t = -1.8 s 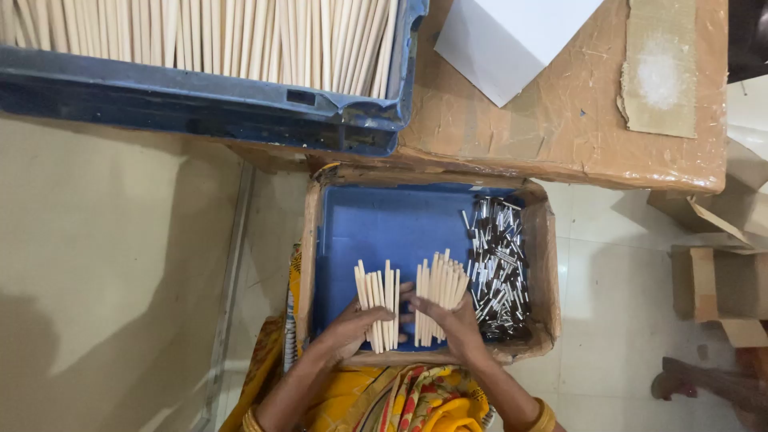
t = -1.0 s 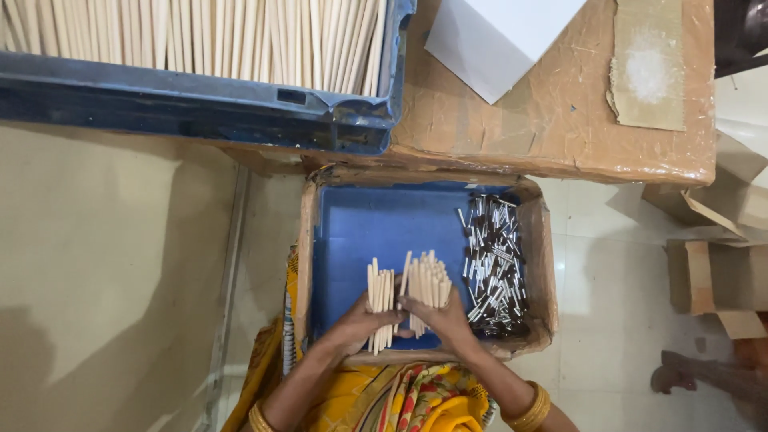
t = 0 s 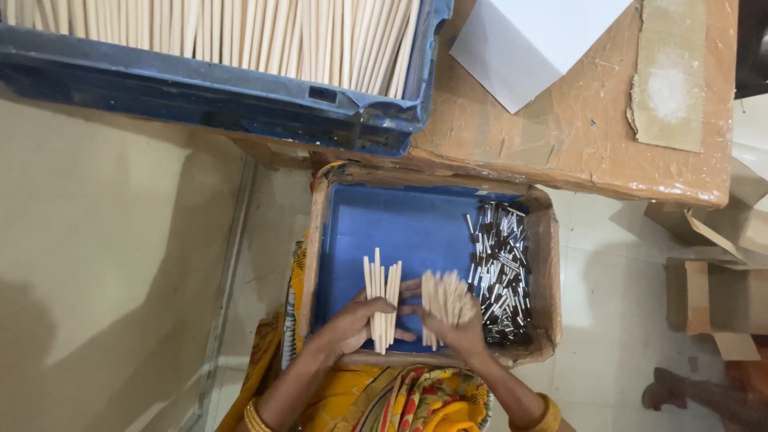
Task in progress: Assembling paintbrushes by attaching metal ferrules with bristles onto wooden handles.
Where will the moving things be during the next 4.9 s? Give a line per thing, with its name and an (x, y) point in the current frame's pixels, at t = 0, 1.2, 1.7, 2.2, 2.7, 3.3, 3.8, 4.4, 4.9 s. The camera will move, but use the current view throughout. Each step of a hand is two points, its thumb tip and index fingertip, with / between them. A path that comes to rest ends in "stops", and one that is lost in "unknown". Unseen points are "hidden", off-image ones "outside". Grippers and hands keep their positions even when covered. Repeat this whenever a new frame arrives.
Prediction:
large bundle of wooden handles: (445, 304) (413, 337) (431, 296) (426, 323) (435, 291) (458, 258) (455, 274) (647, 116) (600, 135)
left hand: (393, 308)/(412, 280) (393, 325)/(417, 291) (404, 314)/(417, 283) (405, 311)/(425, 279) (416, 266)/(446, 256) (534, 343)/(508, 332) (408, 310)/(407, 302) (668, 165)/(673, 45) (673, 162)/(693, 92)
right hand: (419, 313)/(424, 290) (412, 334)/(400, 319) (412, 307)/(415, 286) (410, 334)/(420, 293) (419, 299)/(441, 263) (434, 285)/(421, 275) (441, 290)/(447, 258) (596, 144)/(625, 95) (540, 160)/(555, 125)

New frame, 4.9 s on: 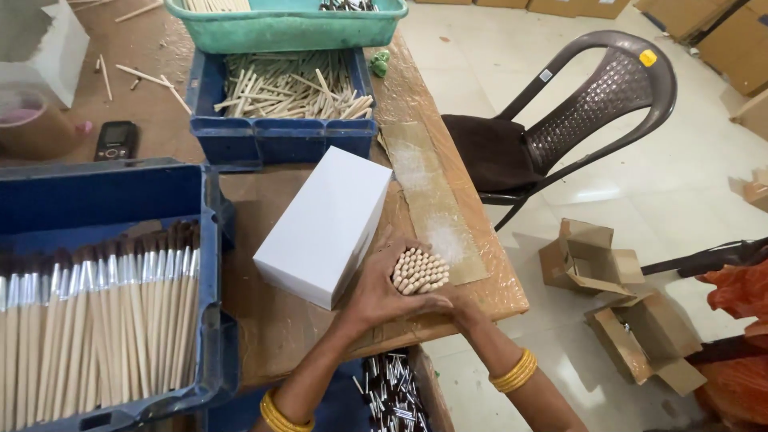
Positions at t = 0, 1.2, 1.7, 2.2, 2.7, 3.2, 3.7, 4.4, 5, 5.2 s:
large bundle of wooden handles: (419, 271) (437, 380) (417, 284) (433, 267) (408, 217) (378, 225) (404, 215) (379, 239) (392, 224) (419, 210)
white cardboard box: (324, 227) (324, 227) (329, 221) (305, 181) (266, 155) (299, 160) stops
left hand: (444, 302)/(427, 252) (442, 374)/(463, 337) (351, 284)/(256, 230) (298, 267)/(240, 236) (264, 264)/(284, 236) (281, 264)/(293, 240) (282, 263)/(295, 239) (277, 264)/(289, 239) stops
right hand: (405, 289)/(403, 258) outside (391, 268)/(406, 265) (426, 242)/(436, 239) (401, 195)/(414, 192) (358, 228)/(375, 218) (413, 181)/(421, 175) (358, 231)/(365, 228) (391, 195)/(401, 193) (439, 170)/(445, 177)

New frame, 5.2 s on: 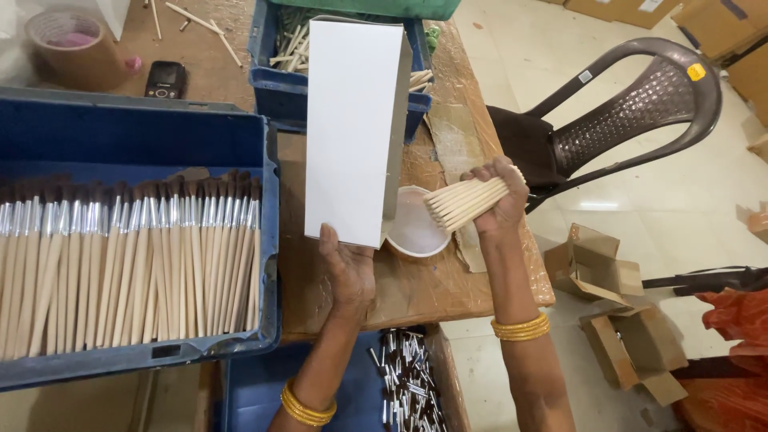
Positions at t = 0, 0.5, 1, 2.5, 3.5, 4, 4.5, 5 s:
large bundle of wooden handles: (470, 199) (421, 212) (449, 201) (505, 211) (487, 144) (502, 144) (483, 165) (496, 211)
white cardboard box: (354, 132) (350, 129) (349, 132) (347, 184) stops
left hand: (323, 231)/(331, 206) (321, 228)/(333, 206) (318, 228)/(330, 205) (384, 263)/(334, 209) (490, 296)/(481, 253) stops
right hand: (499, 162)/(502, 170) (408, 199)/(420, 194) (462, 171)/(475, 168) (494, 189)/(509, 192) (491, 116)/(505, 119) (523, 115)/(524, 119) (472, 149)/(485, 153) (515, 191)/(522, 195)

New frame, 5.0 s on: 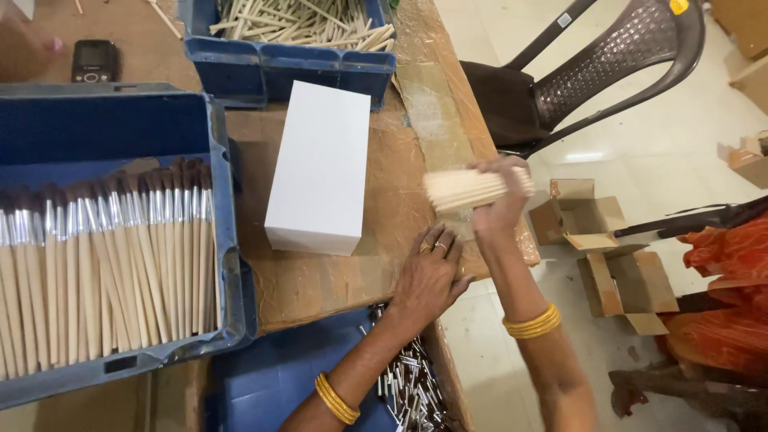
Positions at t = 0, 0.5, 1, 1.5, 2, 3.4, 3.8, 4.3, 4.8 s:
large bundle of wooden handles: (475, 187) (508, 162) (514, 122) (455, 206) (348, 403) (302, 410) (308, 415) (317, 431) outside
single wooden handle: hidden hidden hidden hidden (403, 216) (340, 398) (339, 390) (338, 414) hidden
left hand: (470, 277)/(457, 237) (472, 274)/(457, 234) (472, 273)/(458, 230) (448, 299)/(445, 283) (365, 425)/(394, 391) (332, 418)/(329, 398) (335, 426)/(331, 403) outside/(335, 417) outside/(325, 430)
right hand: (494, 163)/(502, 167) (553, 147)/(544, 155) (522, 92)/(535, 94) (444, 176)/(459, 177) outside (345, 401)/(339, 396) (346, 397)/(337, 390) (347, 380)/(338, 370) (357, 392)/(354, 391)

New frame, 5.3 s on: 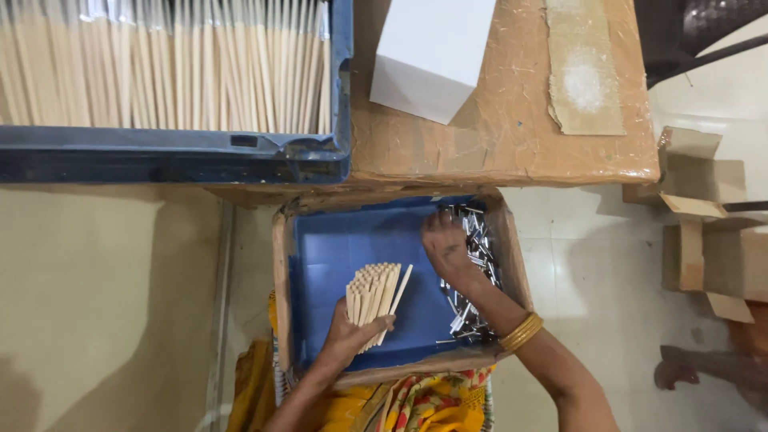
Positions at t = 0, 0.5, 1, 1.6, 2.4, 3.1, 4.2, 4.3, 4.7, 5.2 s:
large bundle of wooden handles: (372, 304) (360, 297) (365, 301) (344, 299) (357, 307) (363, 308) (350, 306) (351, 305) (346, 301) (354, 292)
wooden handle with brush head: (401, 289) (402, 283) (408, 297) (373, 289) (308, 293) stops
wooden handle with brush head: hidden hidden hidden hidden (395, 293) (404, 299) (366, 256) stops
left hand: (390, 319)/(388, 307) (381, 315)/(379, 293) (385, 320)/(386, 300) (370, 311)/(363, 293) (377, 326)/(380, 305) (384, 330)/(386, 307) (349, 319)/(343, 296) (353, 321)/(346, 298) (369, 319)/(366, 290) (382, 312)/(380, 283)
right hand: (427, 234)/(431, 219) (434, 248)/(426, 250) (428, 268)/(428, 271) (447, 245)/(448, 220) (424, 251)/(414, 257) (425, 269)/(420, 272) (480, 211)/(481, 193) (476, 190)/(500, 155) (436, 225)/(472, 164) (430, 248)/(447, 210)

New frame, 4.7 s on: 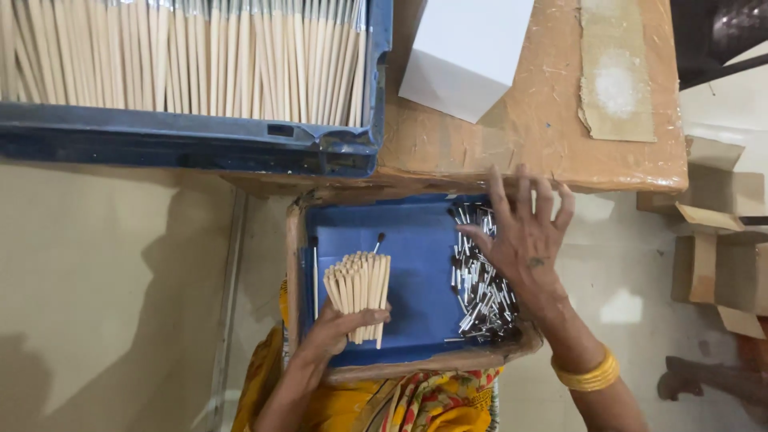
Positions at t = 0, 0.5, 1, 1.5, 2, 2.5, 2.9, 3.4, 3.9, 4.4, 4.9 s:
large bundle of wooden handles: (359, 295) (368, 287) (377, 287) (380, 292) (381, 294) (384, 296) (386, 297) (390, 291) (395, 310) (396, 315) (401, 313)
single wooden handle: hidden (398, 293) (554, 201) (620, 145) (622, 138) (624, 141) (667, 146) (511, 253) (417, 305) (420, 321) (485, 258)
left hand: (381, 314)/(378, 285) (395, 309)/(393, 279) (405, 304)/(399, 283) (401, 308)/(401, 298) (402, 310)/(401, 299) (405, 311)/(403, 299) (406, 313)/(404, 300) (411, 308)/(410, 286) (413, 326)/(411, 301) (415, 332)/(411, 302) (416, 334)/(416, 311)
right hand: (454, 223)/(495, 162) (448, 247)/(466, 209) (554, 222)/(551, 220) (623, 162)/(624, 149) (620, 159)/(625, 141) (630, 161)/(626, 148) (665, 164)/(659, 146) (520, 266)/(511, 259) (420, 303)/(416, 300) (418, 305)/(414, 300) (499, 254)/(495, 248)

